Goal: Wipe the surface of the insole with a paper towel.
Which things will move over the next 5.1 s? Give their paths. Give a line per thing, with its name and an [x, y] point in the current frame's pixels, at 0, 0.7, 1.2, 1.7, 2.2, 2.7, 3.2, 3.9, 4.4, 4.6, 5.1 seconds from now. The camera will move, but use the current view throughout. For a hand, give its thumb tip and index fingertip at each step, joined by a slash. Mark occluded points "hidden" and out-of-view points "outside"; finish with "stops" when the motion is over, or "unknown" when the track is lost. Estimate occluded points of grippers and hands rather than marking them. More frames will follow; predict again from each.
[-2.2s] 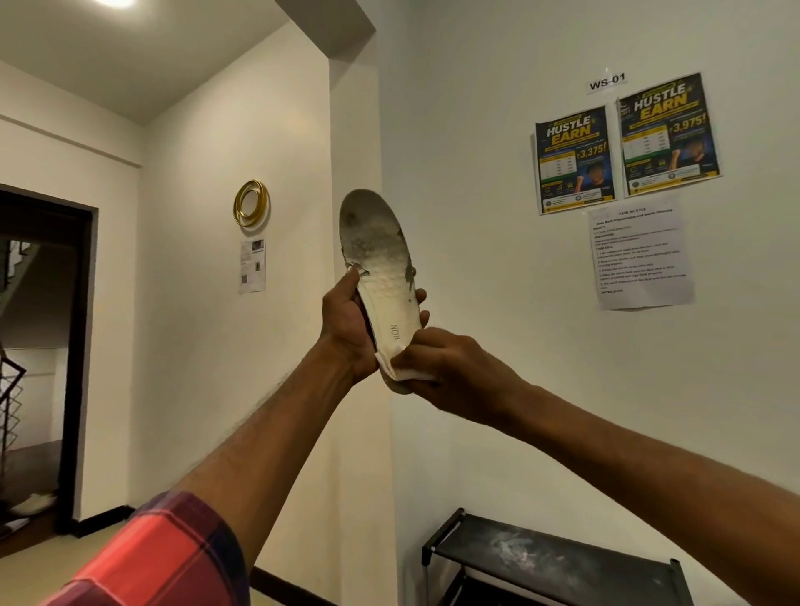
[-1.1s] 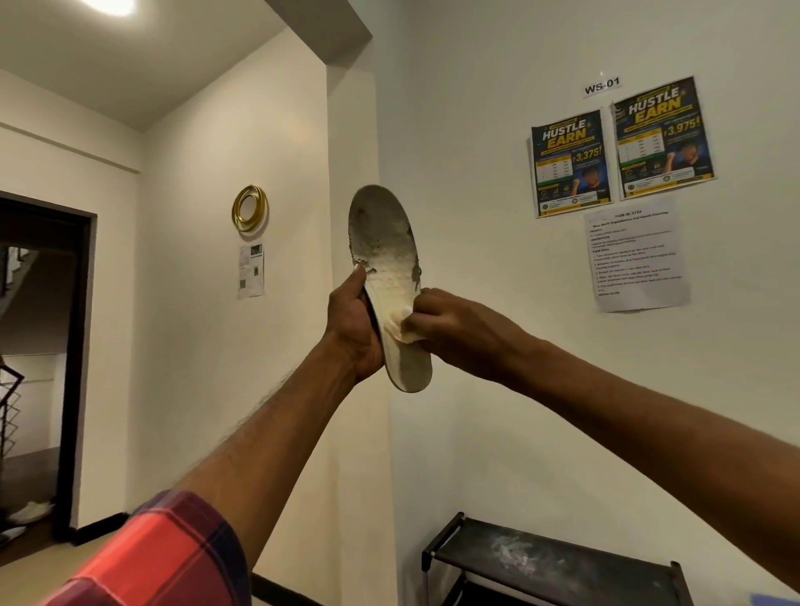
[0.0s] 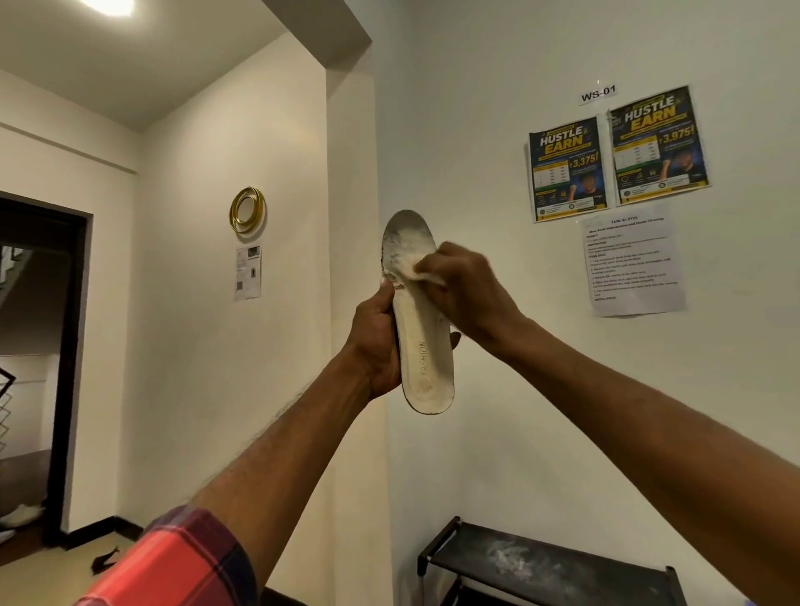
white insole with light grey toe stains: [419, 312] [419, 324] [426, 330] [431, 336] [431, 338] [422, 331] [421, 327] [416, 323] [401, 320] [398, 318] [388, 313]
white paper towel: [411, 269] [399, 269] [398, 264] [400, 256] [428, 246] [446, 264] [426, 305] [411, 289] [403, 334] [396, 352] [394, 392]
left hand: [390, 278]/[434, 283] [394, 285]/[438, 299] [403, 291]/[446, 306] [410, 296]/[456, 317] [411, 295]/[456, 316] [398, 294]/[446, 313] [394, 292]/[440, 302] [390, 286]/[432, 292] [370, 288]/[419, 297] [370, 286]/[419, 294] [355, 284]/[410, 294]
right hand: [420, 280]/[422, 272] [414, 291]/[408, 277] [412, 283]/[410, 273] [414, 266]/[421, 255] [441, 261]/[440, 248] [461, 279]/[451, 271] [440, 333]/[435, 314] [417, 309]/[412, 294] [410, 350]/[405, 336] [404, 363]/[397, 351] [398, 407]/[390, 387]

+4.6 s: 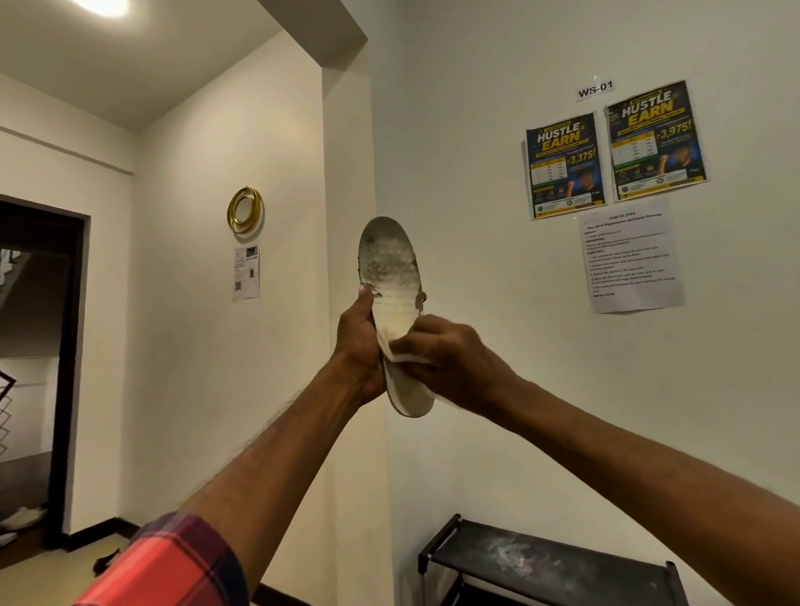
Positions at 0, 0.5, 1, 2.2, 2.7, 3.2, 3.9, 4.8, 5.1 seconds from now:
white insole with light grey toe stains: [395, 316] [385, 312] [385, 311] [411, 318] [428, 325] [437, 331] [420, 328] [389, 314] [384, 309]
white paper towel: [392, 350] [391, 390] [407, 392] [425, 304] [427, 276] [436, 239] [390, 284] [388, 369] [388, 397]
left hand: [366, 284]/[415, 292] [351, 282]/[407, 291] [352, 283]/[406, 292] [380, 286]/[425, 293] [400, 286]/[446, 299] [415, 287]/[461, 309] [392, 289]/[431, 292] [356, 285]/[405, 294] [348, 279]/[402, 289]
right hand: [400, 361]/[394, 349] [395, 406]/[387, 386] [422, 415]/[406, 392] [436, 325]/[435, 309] [437, 295]/[435, 281] [443, 252]/[441, 237] [400, 300]/[395, 286] [388, 380]/[385, 370] [388, 411]/[379, 392]

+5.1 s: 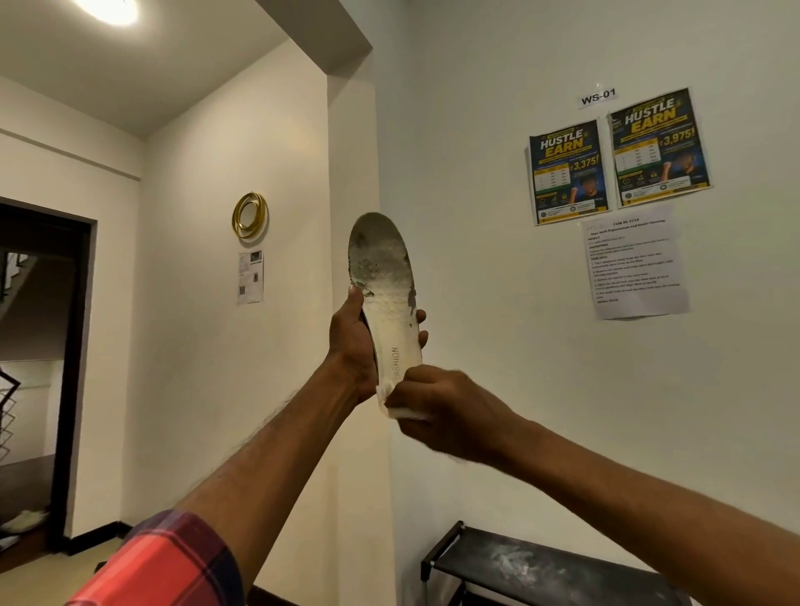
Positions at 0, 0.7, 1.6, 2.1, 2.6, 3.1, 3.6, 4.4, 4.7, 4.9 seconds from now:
white insole with light grey toe stains: [389, 315] [391, 314] [416, 323] [426, 331] [435, 337] [437, 342] [420, 329] [386, 312] stops
white paper towel: [392, 404] [406, 397] [428, 296] [430, 286] [433, 269] [422, 255] [390, 294] [398, 371] [409, 373] [410, 390]
left hand: [353, 285]/[407, 296] [355, 283]/[408, 294] [382, 290]/[429, 296] [395, 293]/[442, 304] [409, 292]/[458, 311] [416, 296]/[460, 320] [390, 294]/[431, 297] [349, 283]/[401, 291] stops
right hand: [392, 417]/[383, 398] [421, 422]/[406, 404] [435, 305]/[440, 297] [441, 302]/[445, 287] [440, 286]/[444, 271] [432, 272]/[431, 253] [397, 312]/[399, 306] [390, 377]/[393, 370] [396, 382]/[403, 374] [395, 396]/[403, 388]

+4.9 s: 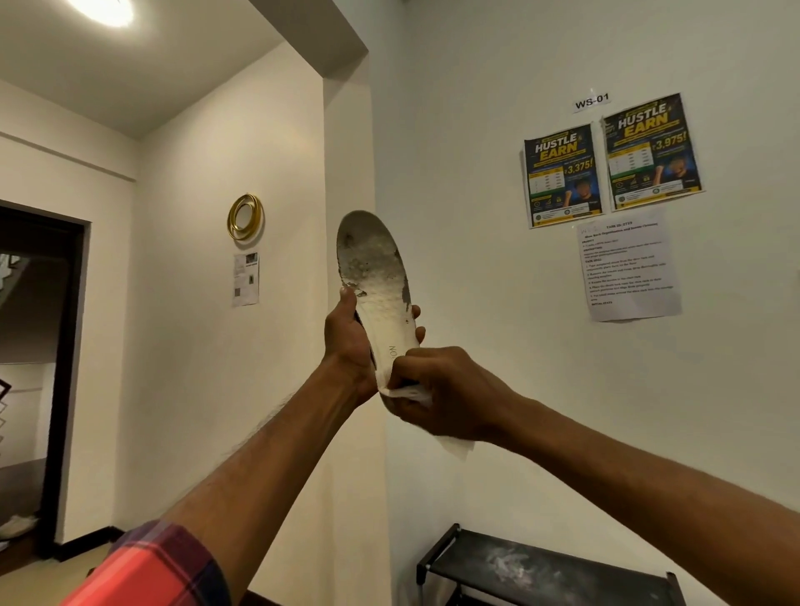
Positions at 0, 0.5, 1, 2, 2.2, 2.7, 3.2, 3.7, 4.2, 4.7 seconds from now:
white insole with light grey toe stains: [382, 311] [382, 319] [394, 328] [284, 467] [256, 553] outside outside outside stops
white insole with dark grey toe stains: hidden hidden hidden hidden outside outside outside outside outside [305, 598]
white paper towel: [405, 392] [412, 398] [404, 344] [313, 419] [274, 514] outside outside outside outside [305, 591]
left hand: [345, 285]/[401, 293] [343, 294]/[399, 301] [357, 302]/[404, 306] [256, 442]/[300, 445] [244, 536]/[269, 540] outside outside outside outside outside/[307, 589]
right hand: [390, 399]/[398, 391] [408, 409]/[403, 397] [413, 362]/[416, 352] [308, 423]/[312, 421] [272, 518]/[273, 518] outside outside outside outside outside/[307, 590]

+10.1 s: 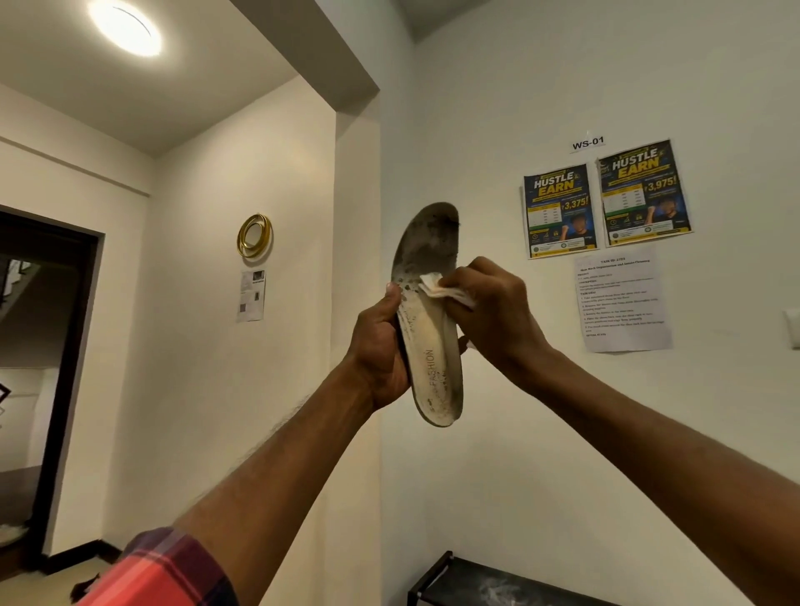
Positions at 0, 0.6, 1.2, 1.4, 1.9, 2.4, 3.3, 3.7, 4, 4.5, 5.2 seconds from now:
white insole with dark grey toe stains: [425, 315] [444, 328] [449, 347] [452, 349] [439, 343] [425, 328] [393, 302] [381, 297] [380, 298] [390, 303] [408, 313]
white paper towel: [438, 287] [451, 266] [452, 256] [452, 250] [421, 272] [401, 303] [399, 352] [394, 377] [402, 389] [411, 390] [426, 326]
left hand: [392, 287]/[438, 290] [412, 290]/[464, 305] [425, 302]/[475, 321] [426, 303]/[476, 323] [412, 304]/[462, 316] [394, 300]/[436, 301] [368, 280]/[410, 283] [359, 275]/[404, 276] [356, 277]/[401, 278] [364, 280]/[408, 285] [376, 292]/[420, 293]
right hand: [437, 302]/[442, 285] [454, 274]/[459, 260] [456, 263]/[459, 245] [458, 255]/[461, 241] [429, 280]/[426, 261] [403, 312]/[399, 295] [394, 364]/[393, 346] [394, 392]/[388, 368] [407, 406]/[393, 380] [428, 406]/[411, 384] [435, 346]/[437, 324]

